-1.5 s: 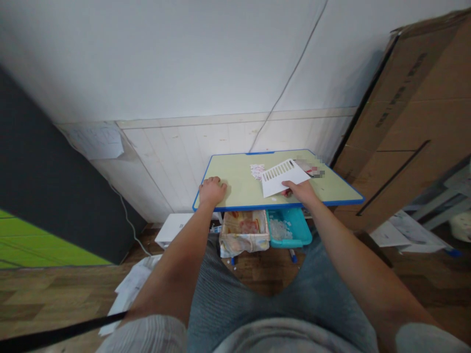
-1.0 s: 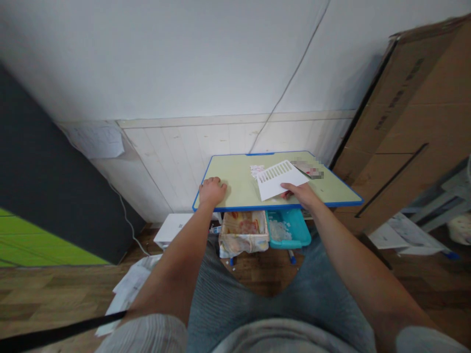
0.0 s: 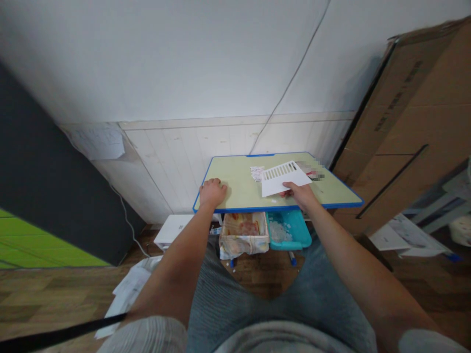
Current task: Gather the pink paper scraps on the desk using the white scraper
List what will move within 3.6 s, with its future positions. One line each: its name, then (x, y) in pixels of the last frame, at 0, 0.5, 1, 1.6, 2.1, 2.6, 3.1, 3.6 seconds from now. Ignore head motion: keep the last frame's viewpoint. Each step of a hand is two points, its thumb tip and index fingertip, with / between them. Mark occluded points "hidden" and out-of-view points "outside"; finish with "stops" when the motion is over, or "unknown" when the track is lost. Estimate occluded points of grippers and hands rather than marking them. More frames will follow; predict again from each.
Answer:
white slotted plastic scraper: (285, 178) (295, 175) (293, 178) (291, 182) (302, 174) (300, 177) (300, 172) (298, 180)
right hand: (281, 183)/(285, 178) (292, 182)/(295, 182) (290, 182)/(292, 185) (287, 181)/(293, 184) (295, 177)/(301, 177) (296, 181)/(299, 177) (290, 174)/(292, 174) (295, 175)/(296, 176)

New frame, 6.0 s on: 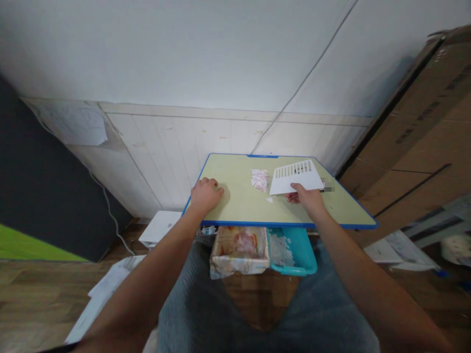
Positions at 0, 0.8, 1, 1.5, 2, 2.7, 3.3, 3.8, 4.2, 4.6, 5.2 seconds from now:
white slotted plastic scraper: (296, 178) (310, 183) (309, 184) (318, 196) (318, 198) (315, 189) (313, 189) (313, 195) (313, 200) (312, 199) (302, 191)
left hand: (219, 189)/(216, 186) (233, 166)/(235, 162) (230, 167)/(233, 164) (235, 169)/(239, 165) (238, 169)/(240, 168) stops
right hand: (285, 179)/(288, 185) (300, 188)/(304, 192) (296, 189)/(300, 196) (309, 200)/(314, 208) (311, 202)/(317, 209) (307, 196)/(311, 203) (304, 196)/(309, 205) unknown

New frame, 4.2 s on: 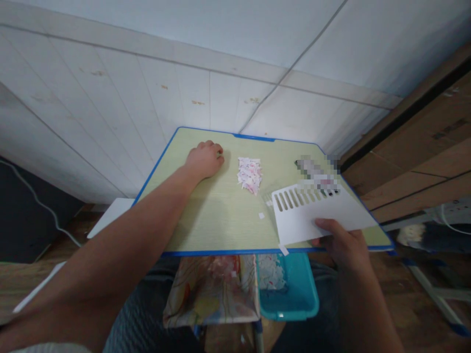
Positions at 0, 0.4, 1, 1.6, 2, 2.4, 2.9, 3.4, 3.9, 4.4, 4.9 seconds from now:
white slotted plastic scraper: (319, 211) (319, 210) (309, 200) (314, 211) (323, 194) (323, 196) (318, 205) (316, 207) (315, 210) (310, 197) (307, 210)
right hand: (311, 217)/(318, 220) (311, 216)/(318, 218) (298, 208)/(305, 220) (311, 213)/(320, 208) (306, 199)/(313, 203) (308, 204)/(315, 207) (310, 214)/(322, 209) unknown

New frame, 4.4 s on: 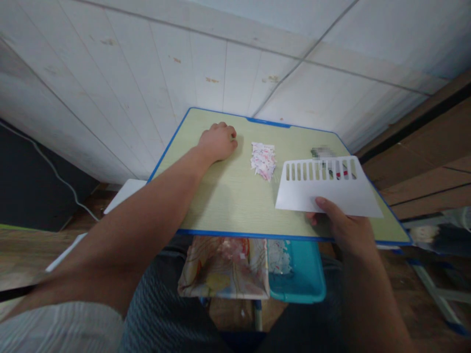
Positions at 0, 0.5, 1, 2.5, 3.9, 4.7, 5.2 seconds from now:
white slotted plastic scraper: (326, 186) (322, 199) (317, 207) (325, 180) (321, 170) (326, 188) (328, 198)
right hand: (312, 196)/(317, 214) (306, 207)/(313, 226) (301, 216)/(307, 239) (312, 187)/(315, 195) (307, 177)/(306, 186) (315, 197)/(321, 212) (321, 206)/(327, 206)

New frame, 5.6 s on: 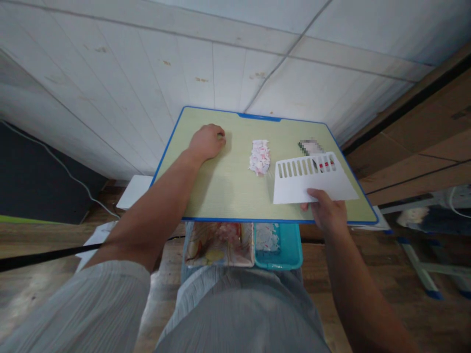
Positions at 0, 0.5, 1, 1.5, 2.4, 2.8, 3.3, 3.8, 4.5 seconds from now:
white slotted plastic scraper: (311, 180) (301, 166) (291, 181) (290, 186) (307, 179) (315, 171) (307, 163) (289, 168) (293, 184)
left hand: (222, 141)/(224, 138) (220, 155)/(218, 144) (219, 152)/(218, 142) (221, 152)/(219, 142) (205, 181)/(203, 166) stops
right hand: (304, 189)/(309, 187) (285, 174)/(287, 186) (279, 191)/(283, 207) (279, 197)/(284, 209) (294, 188)/(297, 197) (298, 178)/(302, 183) (290, 171)/(293, 178) (279, 177)/(281, 192) (280, 193)/(285, 210)

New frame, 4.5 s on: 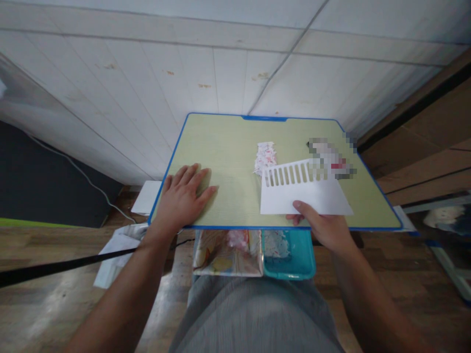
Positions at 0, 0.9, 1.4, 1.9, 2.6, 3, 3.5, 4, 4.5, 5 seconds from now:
white slotted plastic scraper: (302, 188) (294, 190) (302, 163) (300, 168) (316, 174) (317, 179) (316, 171) (329, 195) (359, 194) (348, 203)
right hand: (289, 198)/(294, 216) (285, 199)/(292, 216) (287, 173)/(291, 179) (287, 178)/(288, 186) (297, 185)/(300, 203) (302, 188)/(304, 205) (301, 180)/(304, 186) (318, 200)/(328, 210) (342, 200)/(352, 201) (337, 209)/(342, 213)

